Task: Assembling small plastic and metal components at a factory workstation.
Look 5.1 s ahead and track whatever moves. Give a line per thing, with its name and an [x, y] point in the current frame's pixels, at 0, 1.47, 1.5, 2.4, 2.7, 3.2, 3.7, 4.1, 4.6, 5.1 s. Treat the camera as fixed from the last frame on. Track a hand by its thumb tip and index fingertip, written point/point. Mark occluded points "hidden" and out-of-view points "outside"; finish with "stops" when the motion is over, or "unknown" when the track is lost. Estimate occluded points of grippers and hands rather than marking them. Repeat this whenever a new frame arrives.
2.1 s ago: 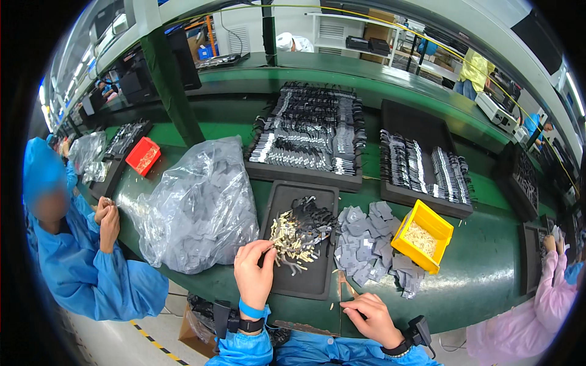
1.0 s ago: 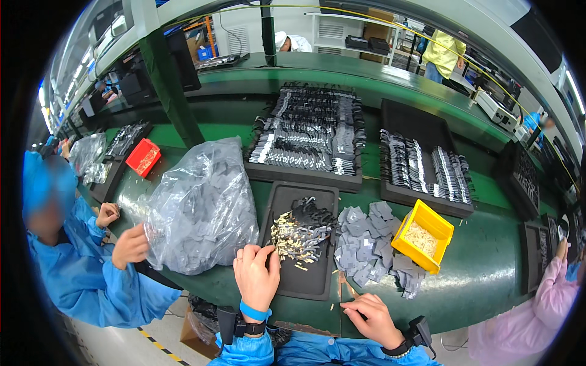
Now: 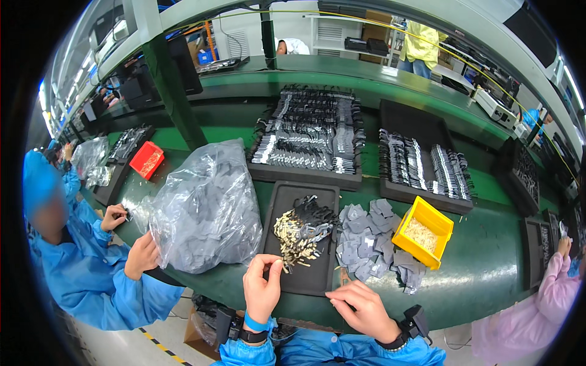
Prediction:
thin black flex cable with adhesive tabs: [283, 264] [341, 279] [343, 279] [379, 287] [391, 277] [391, 248] [397, 252] [394, 257] [387, 245] [391, 253]
left hand: [277, 261]/[278, 260] [327, 291]/[327, 279] [333, 294]/[332, 279] [374, 291]/[376, 286] [386, 280]/[390, 276] [389, 254]/[395, 247] [389, 258]/[391, 252] [389, 262]/[390, 257] [386, 255]/[388, 241] [386, 257]/[385, 241]
right hand: [335, 301]/[333, 295] [352, 277]/[344, 273] [356, 277]/[350, 276] [384, 291]/[387, 282] [398, 280]/[400, 273] [445, 241]/[445, 236] [410, 259]/[414, 251] [399, 262]/[402, 256] [437, 240]/[438, 236] [396, 261]/[401, 254]

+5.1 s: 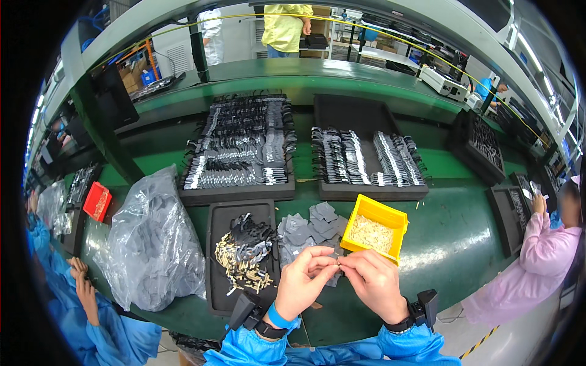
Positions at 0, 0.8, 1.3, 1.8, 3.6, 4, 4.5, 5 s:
thin black flex cable with adhesive tabs: [338, 262] [329, 249] [339, 251] [342, 251] hidden [349, 302] [368, 295] [360, 291]
left hand: [333, 267]/[329, 250] [326, 260]/[330, 244] [330, 265]/[338, 246] [330, 268]/[338, 247] [333, 274]/[335, 261] [340, 291]/[343, 278] [339, 281]/[328, 271] [305, 276]/[323, 271]
right hand: [345, 269]/[348, 262] [396, 229]/[395, 226] [345, 258]/[347, 251] [348, 256]/[350, 254] [376, 258]/[376, 254] [351, 298]/[348, 304] [373, 305]/[369, 307] [368, 300]/[363, 306]

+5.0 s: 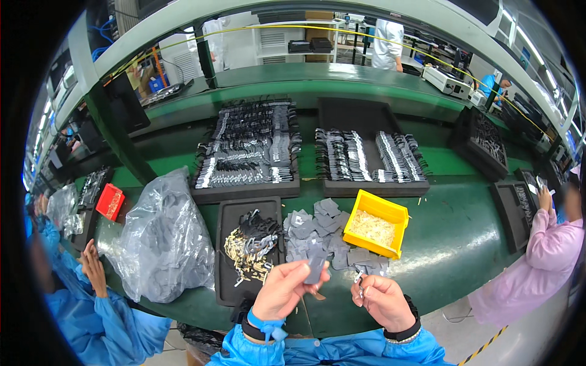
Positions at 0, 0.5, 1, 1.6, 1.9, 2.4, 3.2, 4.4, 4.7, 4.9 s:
thin black flex cable with adhesive tabs: [359, 282] [317, 288] [307, 290] [305, 297] [305, 297] [304, 297] [304, 290] stops
flat gray plastic piece: [315, 264] [309, 302] [303, 300] [300, 299] stops
left hand: [304, 265]/[323, 263] [302, 300]/[309, 287] [300, 299]/[298, 287] [300, 303]/[295, 290] [300, 303]/[296, 290] [300, 303]/[295, 291] [303, 300]/[293, 289] [304, 299]/[290, 286] [296, 294]/[295, 280] [295, 292]/[297, 282]
right hand: [366, 291]/[362, 296] [321, 297]/[316, 299] [315, 302]/[314, 304] [310, 303]/[312, 308] [309, 303]/[312, 308] [308, 304]/[311, 309] [307, 304]/[310, 302] [311, 303]/[310, 298] [311, 300]/[307, 294] [315, 298]/[319, 297]

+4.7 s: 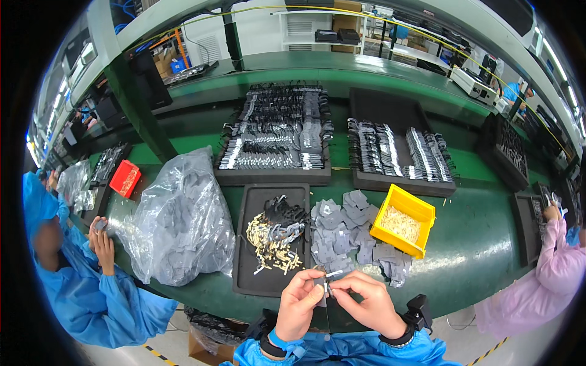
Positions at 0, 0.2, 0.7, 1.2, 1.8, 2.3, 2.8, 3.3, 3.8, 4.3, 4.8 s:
thin black flex cable with adhesive tabs: [327, 283] [329, 285] [319, 311] [318, 316] [320, 299] [320, 311] [318, 304] [328, 300] [319, 305] [313, 295] [306, 293]
flat gray plastic piece: [320, 288] [322, 290] [318, 308] [320, 312] [319, 300] [327, 307] [319, 304] [318, 305] [317, 306] [316, 295] [307, 292]
left hand: [321, 287]/[320, 272] [320, 285]/[323, 274] [323, 290]/[335, 288] [325, 291]/[340, 292] [329, 302]/[327, 291] [328, 301]/[327, 297] [325, 301]/[320, 295] [326, 304]/[328, 300] [327, 301]/[319, 286] [320, 294]/[319, 288] [317, 291]/[318, 281]
right hand: [336, 294]/[333, 288] [340, 292]/[344, 291] [341, 300]/[336, 289] [336, 305]/[335, 299] [342, 299]/[343, 292] [339, 305]/[343, 299] [337, 302]/[336, 293] [338, 302]/[336, 294] [341, 301]/[337, 295] [334, 306]/[340, 298] [328, 292]/[332, 287]

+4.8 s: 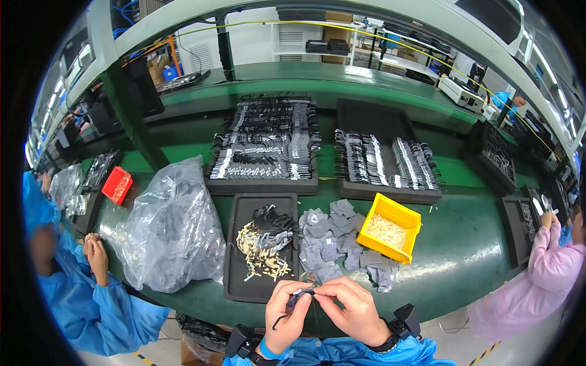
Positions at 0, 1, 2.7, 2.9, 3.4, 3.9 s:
thin black flex cable with adhesive tabs: [297, 298] [287, 302] [287, 298] [287, 296] [299, 295] [310, 291]
flat gray plastic piece: [298, 296] [292, 300] [290, 298] [291, 296] [301, 297] [317, 296]
left hand: [307, 296]/[308, 286] [299, 301]/[302, 291] [295, 299]/[296, 290] [293, 297]/[297, 284] [312, 301]/[307, 282] [303, 285]/[310, 293]
right hand: [318, 297]/[321, 291] [310, 304]/[311, 300] [308, 306]/[308, 299] [307, 309]/[308, 299] [317, 298]/[321, 295] [323, 297]/[326, 293]

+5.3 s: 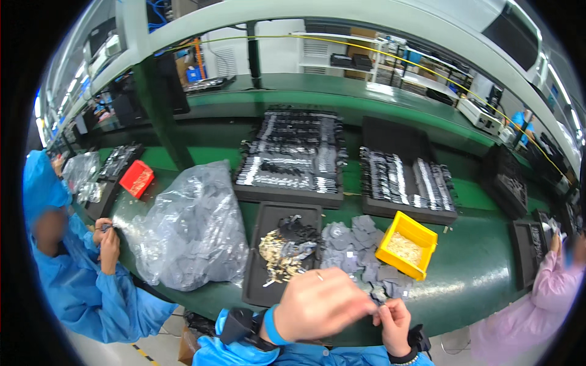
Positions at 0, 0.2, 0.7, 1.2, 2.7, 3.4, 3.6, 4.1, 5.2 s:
thin black flex cable with adhesive tabs: [380, 298] [368, 306] [370, 303] [375, 301] hidden hidden hidden hidden hidden
flat gray plastic piece: [379, 296] [366, 308] [368, 305] [373, 305] hidden hidden hidden hidden hidden
left hand: [366, 314]/[356, 308] outside outside [252, 330]/[233, 329] outside outside outside [313, 346]/[310, 333] outside

